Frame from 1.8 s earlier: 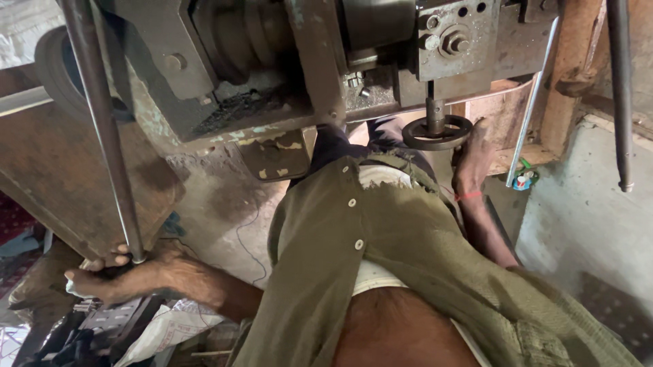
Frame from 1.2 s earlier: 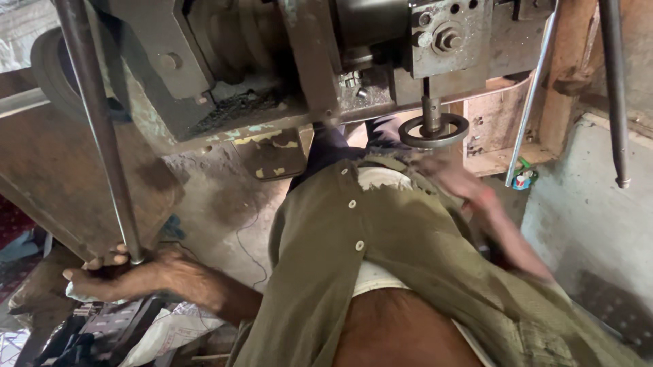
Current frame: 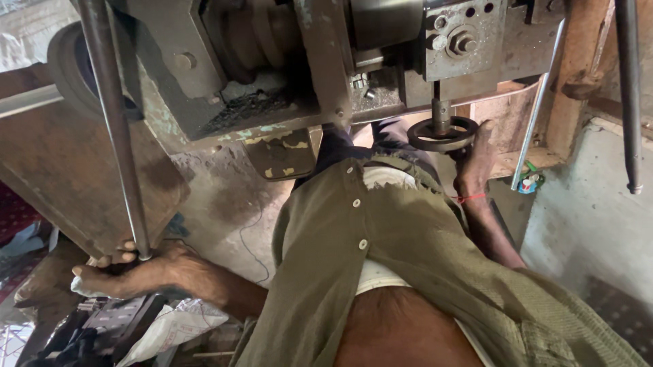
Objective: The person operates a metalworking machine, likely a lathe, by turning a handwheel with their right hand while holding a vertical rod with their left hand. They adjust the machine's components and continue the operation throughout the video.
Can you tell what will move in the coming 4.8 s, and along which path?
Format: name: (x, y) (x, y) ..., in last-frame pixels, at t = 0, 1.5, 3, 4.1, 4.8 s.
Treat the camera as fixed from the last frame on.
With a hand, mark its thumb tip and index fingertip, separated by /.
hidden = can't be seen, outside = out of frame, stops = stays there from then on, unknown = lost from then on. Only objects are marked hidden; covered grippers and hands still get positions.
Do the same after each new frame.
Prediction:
long steel lever: (114, 122) (144, 120) (185, 119) (186, 117) (188, 112)
black handwheel: (442, 133) (429, 128) (467, 146) stops
shiny metal ring: hidden hidden (637, 169) (510, 92) (467, 93)
left hand: (75, 278)/(99, 266) (141, 241)/(159, 232) (227, 206)/(236, 196) (225, 208)/(236, 203) (227, 204)/(232, 196)
right hand: (490, 123)/(458, 120) (416, 145)/(420, 148) (547, 111)/(608, 19) (487, 65)/(492, 58) outside

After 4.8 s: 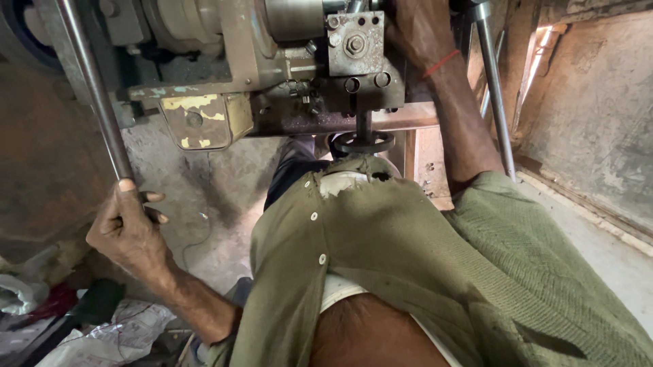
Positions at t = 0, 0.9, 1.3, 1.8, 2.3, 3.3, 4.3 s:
long steel lever: (92, 82) (79, 75) (79, 76) (76, 75) (80, 79) (108, 96) (113, 102)
shiny metal ring: hidden (444, 33) (431, 44) (442, 55) (447, 66) (382, 67) (315, 135)
left hand: (124, 182)/(136, 178) (120, 186)/(144, 194) (119, 185)/(142, 191) (116, 185)/(141, 195) (117, 183)/(144, 199) (133, 183)/(147, 180) (131, 179)/(154, 183)
right hand: (387, 21)/outside (433, 58)/outside (411, 67)/outside (438, 77)/(450, 40) (468, 85)/(431, 57) (369, 86)/(414, 9) (319, 143)/(307, 124)

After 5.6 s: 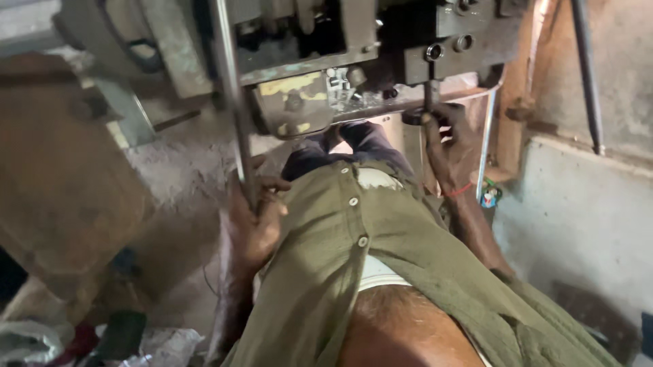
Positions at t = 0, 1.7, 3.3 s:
long steel lever: (231, 87) (142, 93) (161, 109)
black handwheel: (431, 115) (384, 112) (384, 112)
left hand: (268, 196)/(258, 159) (208, 197)/(198, 160) (209, 188)/(180, 158)
right hand: (426, 120)/(431, 107) outside outside

